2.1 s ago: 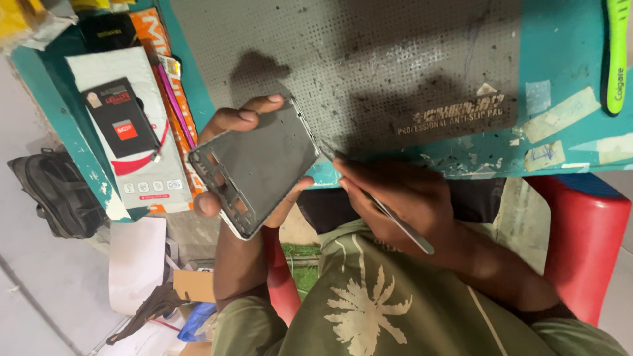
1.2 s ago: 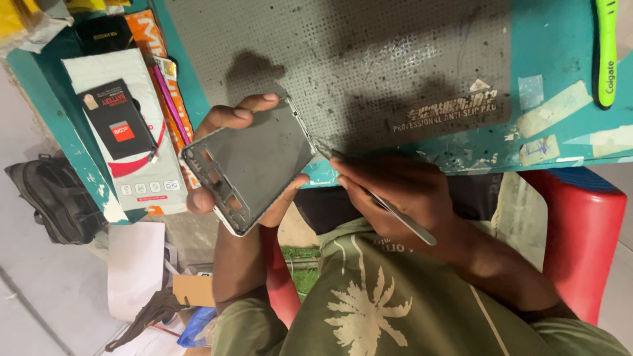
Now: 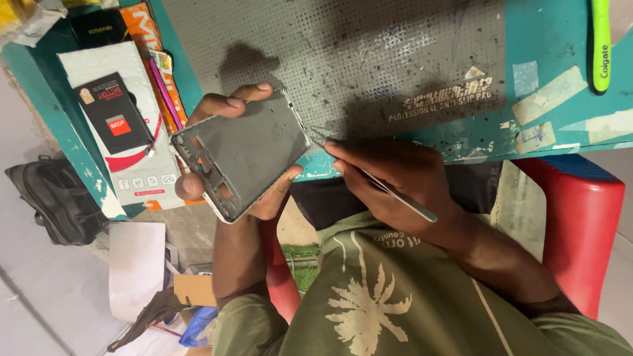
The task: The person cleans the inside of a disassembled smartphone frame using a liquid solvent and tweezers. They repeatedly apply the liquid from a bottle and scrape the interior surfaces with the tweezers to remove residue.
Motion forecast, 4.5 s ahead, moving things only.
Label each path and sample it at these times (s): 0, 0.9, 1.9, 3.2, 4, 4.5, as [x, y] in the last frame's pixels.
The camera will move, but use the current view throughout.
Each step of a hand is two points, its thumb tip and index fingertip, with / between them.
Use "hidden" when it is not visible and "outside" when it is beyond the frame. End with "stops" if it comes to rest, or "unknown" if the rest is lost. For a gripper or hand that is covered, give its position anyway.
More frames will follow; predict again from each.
silver smartphone frame: [242, 153] [243, 155] [247, 153] [250, 149] [196, 218] [179, 221]
metal tweezers: [375, 180] [373, 179] [373, 172] [387, 183] [362, 105] [362, 105]
green and black toothbrush: [600, 35] [600, 35] [600, 35] [600, 35] outside [378, 206]
left hand: [264, 183]/[242, 109] [296, 174]/[224, 123] [306, 162]/[214, 159] [304, 165]/[235, 113] [241, 262]/[185, 169] [219, 266]/[164, 166]
right hand: [339, 166]/[332, 143] [338, 165]/[330, 143] [338, 158]/[332, 135] [351, 172]/[338, 150] outside [380, 186]/[354, 181]

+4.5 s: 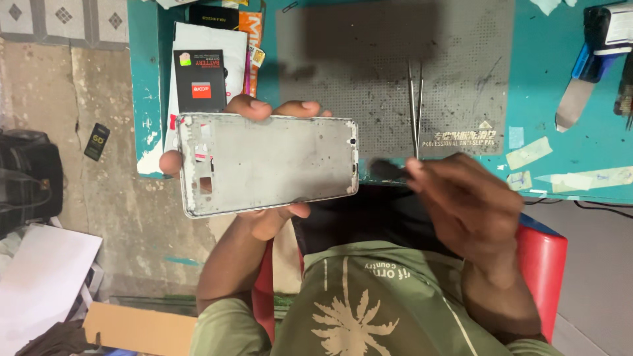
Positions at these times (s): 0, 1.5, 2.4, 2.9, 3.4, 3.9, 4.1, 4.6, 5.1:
silver smartphone frame: [267, 163] [251, 156] [270, 163] [266, 165] [265, 169] [264, 169] [263, 171] [268, 169] [289, 157]
green and black toothbrush: [425, 180] [388, 191] [521, 56] [534, 56] [540, 69] [547, 67] [543, 73] [555, 48] [553, 61]
left hand: [294, 208]/[267, 117] [153, 162]/[223, 114] [179, 186]/[252, 124] [171, 193]/[240, 123] [174, 203]/[238, 128] [171, 204]/[240, 128] [170, 209]/[235, 130] [183, 205]/[238, 130] [215, 173]/[261, 112]
right hand: [413, 178]/[412, 159] [383, 175]/[366, 164] [520, 81]/[523, 18] [538, 71]/[534, 30] [534, 70]/[534, 37] [540, 69]/[547, 36] [542, 71]/[547, 38] [552, 43]/[549, 3] outside

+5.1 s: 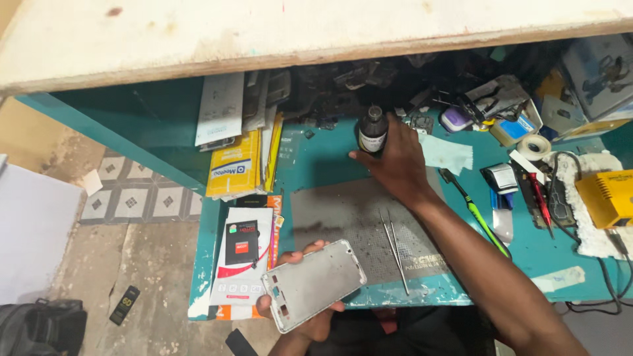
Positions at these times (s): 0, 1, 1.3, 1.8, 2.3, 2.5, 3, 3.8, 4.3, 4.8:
silver smartphone frame: [315, 285] [320, 281] [317, 279] [315, 278] [303, 277] [303, 276] [306, 272] stops
dark solvent bottle: [372, 133] [412, 207] [407, 214] [397, 222] stops
left hand: [262, 299]/[295, 255] [279, 296]/[299, 257] [273, 298]/[296, 255] [289, 299]/[295, 258] [251, 312]/[284, 255] [257, 310]/[285, 253] [268, 305]/[291, 253] [276, 304]/[296, 254] stops
right hand: [354, 156]/[388, 114] [395, 221]/[402, 181] [388, 232]/[397, 184] [387, 235]/[387, 195] [399, 230]/[375, 212] [399, 233]/[374, 216] [393, 233]/[374, 219] [390, 228]/[374, 223] [384, 227]/[374, 225] [384, 228]/[373, 228]

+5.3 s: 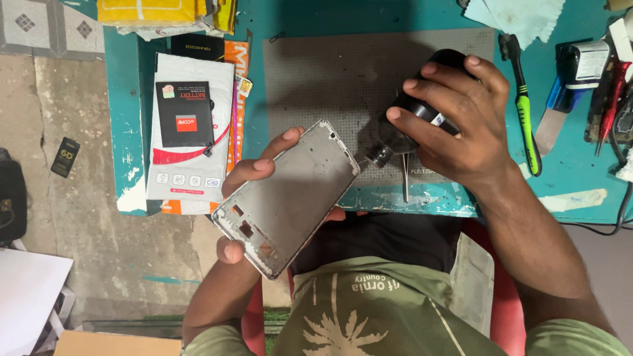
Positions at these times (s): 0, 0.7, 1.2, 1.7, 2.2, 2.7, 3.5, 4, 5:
silver smartphone frame: [286, 199] [283, 197] [293, 193] [325, 172] [331, 168] [333, 166] [326, 165] [325, 160] [326, 159]
metal tweezers: [405, 172] [405, 172] [405, 172] [405, 172] [405, 172] [420, 169] [507, 173] [441, 137] [416, 124]
dark solvent bottle: [422, 106] [421, 108] [445, 92] [455, 15] outside hidden hidden hidden hidden
left hand: [236, 259]/[267, 166] [233, 258]/[262, 166] [244, 247]/[277, 162] [355, 192]/[309, 176] [364, 190]/[315, 164] [362, 189]/[325, 163] [350, 193]/[311, 166] [350, 184]/[305, 157] [349, 188]/[311, 149]
right hand: [405, 116]/[390, 119] [408, 115]/[391, 124] [411, 104]/[441, 67] [428, 34]/[462, 5] [438, 21]/outside [425, 176]/[408, 158] [438, 168]/[456, 156] [387, 158]/[402, 138] [369, 155]/[387, 134]

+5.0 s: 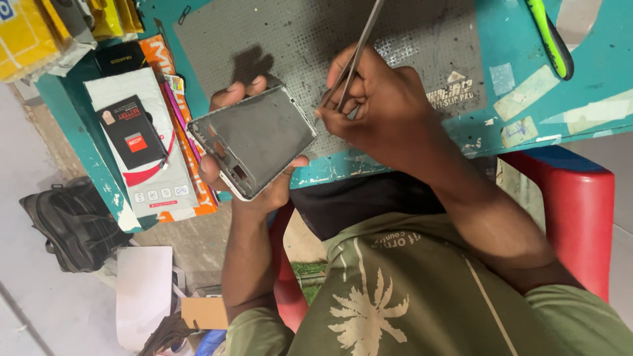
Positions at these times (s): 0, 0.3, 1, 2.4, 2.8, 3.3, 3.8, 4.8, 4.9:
metal tweezers: [354, 61] [353, 59] [356, 59] [357, 77] [353, 72] [357, 75] [355, 73] [351, 71] [354, 77]

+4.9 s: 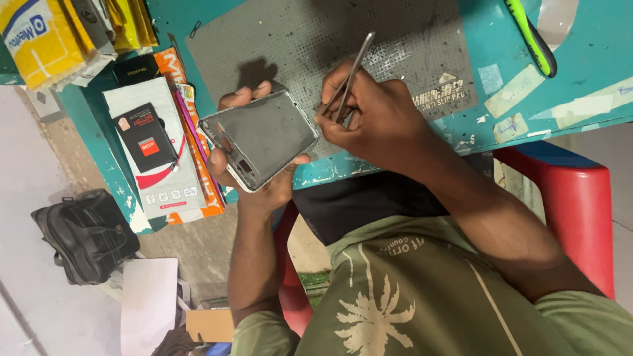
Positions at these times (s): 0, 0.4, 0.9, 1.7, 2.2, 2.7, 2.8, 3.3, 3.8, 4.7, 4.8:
silver smartphone frame: [260, 138] [260, 141] [257, 141] [266, 156] [260, 170] [255, 167] [236, 174] [242, 181] [213, 185] [221, 182] [221, 183]
metal tweezers: [348, 81] [350, 78] [346, 70] [357, 50] [334, 89] stops
green and black toothbrush: [527, 29] [527, 29] [527, 29] [527, 29] outside outside [461, 81] [384, 151] [407, 154] [369, 158] [374, 133]
left hand: [312, 155]/[219, 145] [315, 155]/[219, 150] [313, 158]/[216, 150] [319, 163]/[212, 178] [312, 181]/[192, 190] [305, 172]/[196, 150] [252, 199]/[186, 136] [159, 200]/[203, 144] [194, 211]/[160, 136] [262, 204]/[157, 186] [264, 207]/[159, 189]
right hand: [317, 122]/[328, 94] [322, 126]/[332, 97] [322, 124]/[331, 95] [360, 100]/[373, 26] outside outside [428, 76]/[418, 37] [352, 159]/[323, 150] [358, 163]/[338, 141] [357, 166]/[328, 148] [364, 152]/[333, 132]

